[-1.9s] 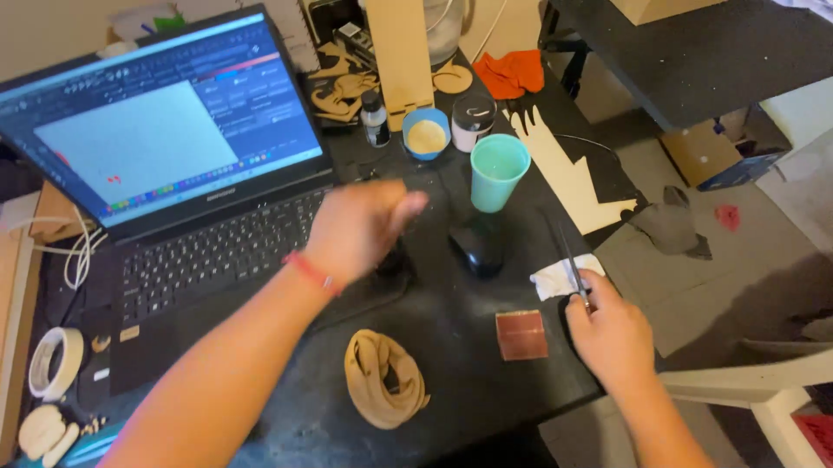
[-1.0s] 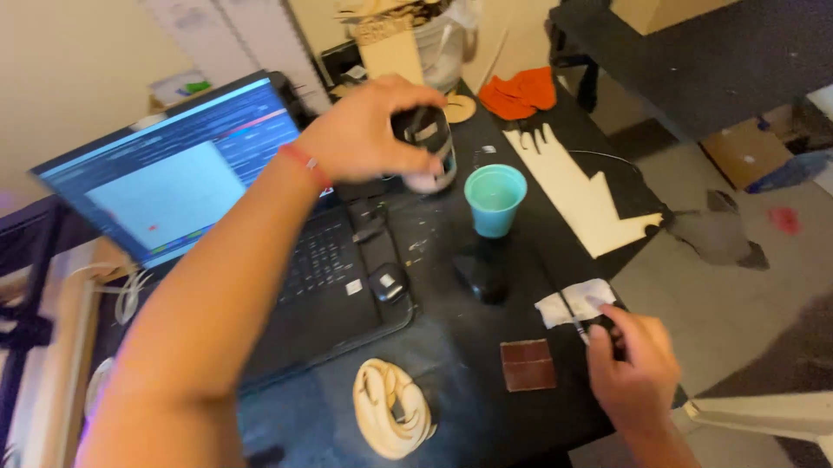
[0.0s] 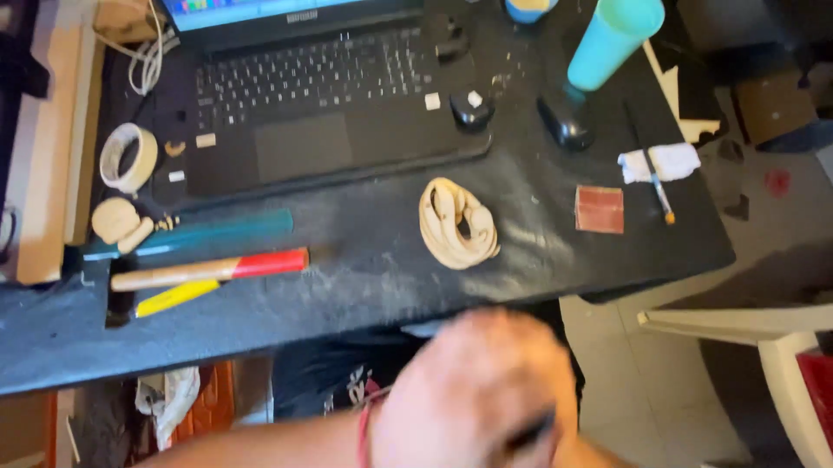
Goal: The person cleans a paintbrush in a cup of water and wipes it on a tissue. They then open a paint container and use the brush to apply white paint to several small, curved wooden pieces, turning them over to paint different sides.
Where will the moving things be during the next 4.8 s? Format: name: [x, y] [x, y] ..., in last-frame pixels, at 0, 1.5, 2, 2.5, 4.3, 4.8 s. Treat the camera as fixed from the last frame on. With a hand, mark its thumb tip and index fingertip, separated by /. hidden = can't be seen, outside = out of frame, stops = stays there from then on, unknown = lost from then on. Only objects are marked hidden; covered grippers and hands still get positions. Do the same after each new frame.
white paint jar: hidden [625, 211] [642, 228] [645, 239] [542, 229] [542, 199]
black jar lid: [531, 432] [554, 162] [526, 188] [513, 155] stops
left hand: [561, 424]/[571, 382] [567, 212]/[566, 131] [521, 218]/[528, 160] [555, 244]/[581, 172] unknown
right hand: [462, 378]/[505, 321] [579, 216]/[675, 186] [589, 243]/[701, 204] [586, 263]/[692, 211] [508, 254]/[563, 201] [503, 220]/[566, 171]

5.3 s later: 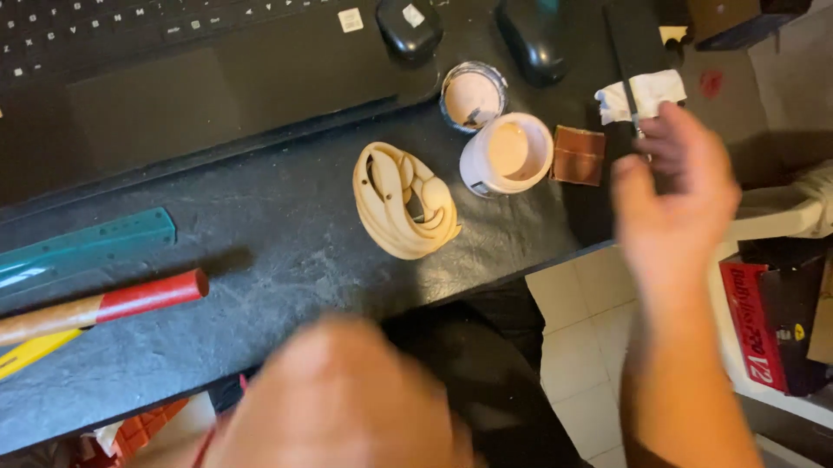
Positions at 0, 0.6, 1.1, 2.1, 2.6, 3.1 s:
black-handled paintbrush: [626, 85] [659, 92] [634, 229] [475, 252] [526, 323] outside
slender curved wooden piece with a hole: [387, 182] [387, 182] [387, 182] [325, 219] [266, 288] [294, 294]
right hand: [621, 162]/[658, 107] [658, 121]/[660, 111] [594, 235]/[608, 226] [437, 252]/[427, 237] [483, 297]/[459, 275] outside

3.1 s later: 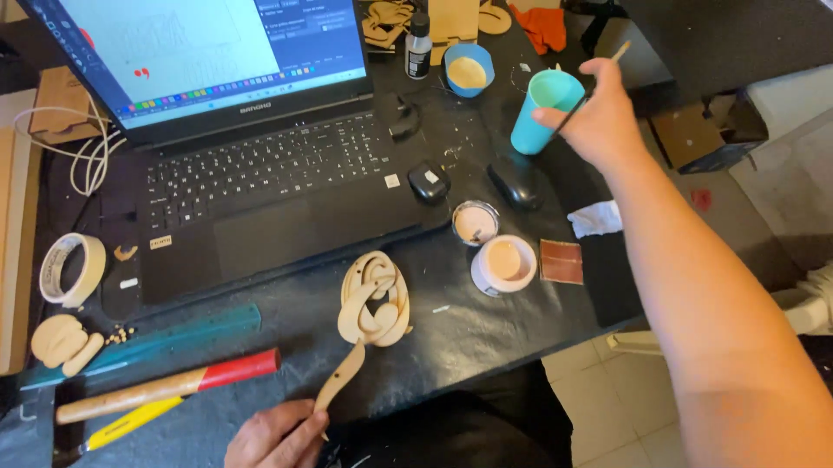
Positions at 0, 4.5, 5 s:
black-handled paintbrush: [583, 101] outside [433, 121]
slender curved wooden piece with a hole: [338, 377] hidden [380, 382]
teal plastic cup: [544, 110] outside outside
small blue bowl: [466, 70] outside hidden
right hand: [539, 114]/[583, 69] outside [454, 53]/[461, 38]

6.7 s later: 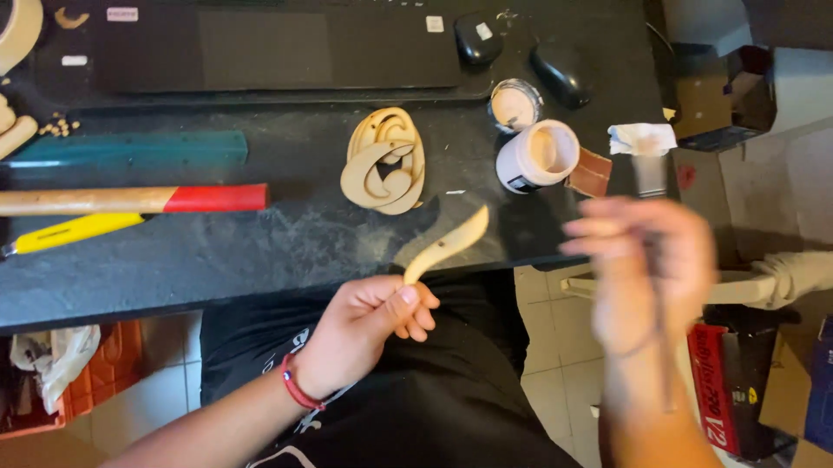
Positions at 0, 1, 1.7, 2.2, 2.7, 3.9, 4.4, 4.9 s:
black-handled paintbrush: [656, 279] [652, 186] [649, 120] [644, 130] [696, 121] [599, 305] [609, 358] [589, 407]
slender curved wooden piece with a hole: [442, 246] [482, 255] [445, 214] [448, 215] [448, 203] [437, 281] [434, 295] [430, 322]
left hand: [415, 292]/[436, 309] [470, 278]/[489, 273] [437, 231]/[457, 229] [436, 230]/[459, 230] [438, 221]/[452, 233] [421, 318]/[446, 316] [415, 328]/[443, 325] [411, 360]/[440, 351]
right hand: [611, 227]/[628, 209] [649, 210]/[632, 173] [578, 135]/[589, 126] [571, 138]/[579, 129] [639, 115]/[654, 120] [552, 288]/[571, 286] [564, 336]/[591, 343] [531, 375]/[544, 380]

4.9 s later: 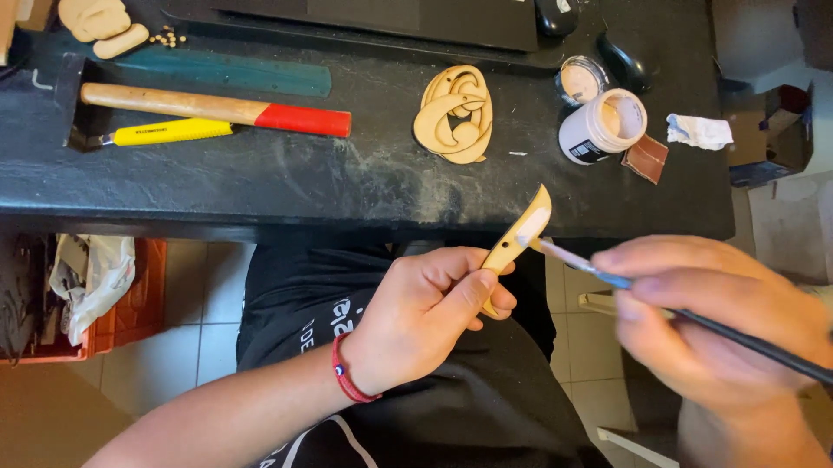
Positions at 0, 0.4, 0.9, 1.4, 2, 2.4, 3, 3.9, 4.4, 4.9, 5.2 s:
black-handled paintbrush: [683, 313] [680, 347] [683, 370] [695, 360] [694, 364] [679, 388] [721, 364] [706, 362] [675, 386] [644, 390] [701, 345]
slender curved wooden piece with a hole: [509, 244] [506, 256] [510, 262] [513, 266] [507, 266] [507, 269] [504, 265] [500, 265] stops
left hand: [489, 276]/[513, 277] [487, 289]/[511, 290] [490, 294]/[512, 292] [492, 298]/[514, 298] [489, 298]/[510, 299] [489, 300]/[510, 299] [486, 297]/[505, 298] [479, 295]/[504, 298] [479, 297]/[503, 298] [484, 301]/[506, 305] [477, 300]/[499, 306]
right hand: [618, 288]/[635, 289] [615, 324]/[637, 314] [600, 301]/[610, 313] [619, 293]/[629, 308] [600, 314]/[624, 311] [596, 341]/[616, 333] [661, 327]/[695, 317] [658, 320]/[690, 314] [606, 366]/[639, 357] [573, 376]/[605, 363] [647, 304]/[674, 302]

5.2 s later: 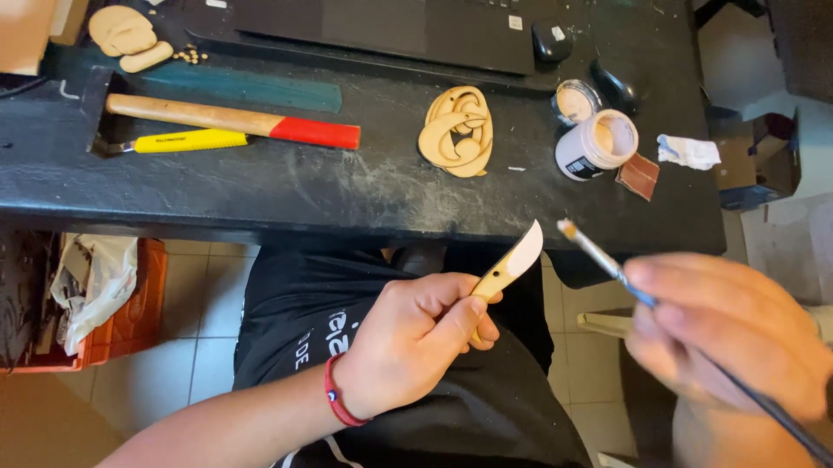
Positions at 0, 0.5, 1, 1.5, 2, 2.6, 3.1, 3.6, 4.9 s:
black-handled paintbrush: [690, 338] [689, 337] [696, 342] [635, 359] [631, 348] [635, 344] [617, 369] [598, 380] [598, 375]
slender curved wooden piece with a hole: [500, 273] [499, 274] [499, 275] [501, 265] [498, 255] stops
right hand: [639, 302]/[663, 297] [634, 305]/[654, 297] [649, 304]/[666, 302] [591, 341]/[619, 333] [592, 322]/[622, 316] [590, 309]/[612, 301] [558, 340]/[585, 336] [534, 335]/[549, 338] [543, 340]/[566, 342]

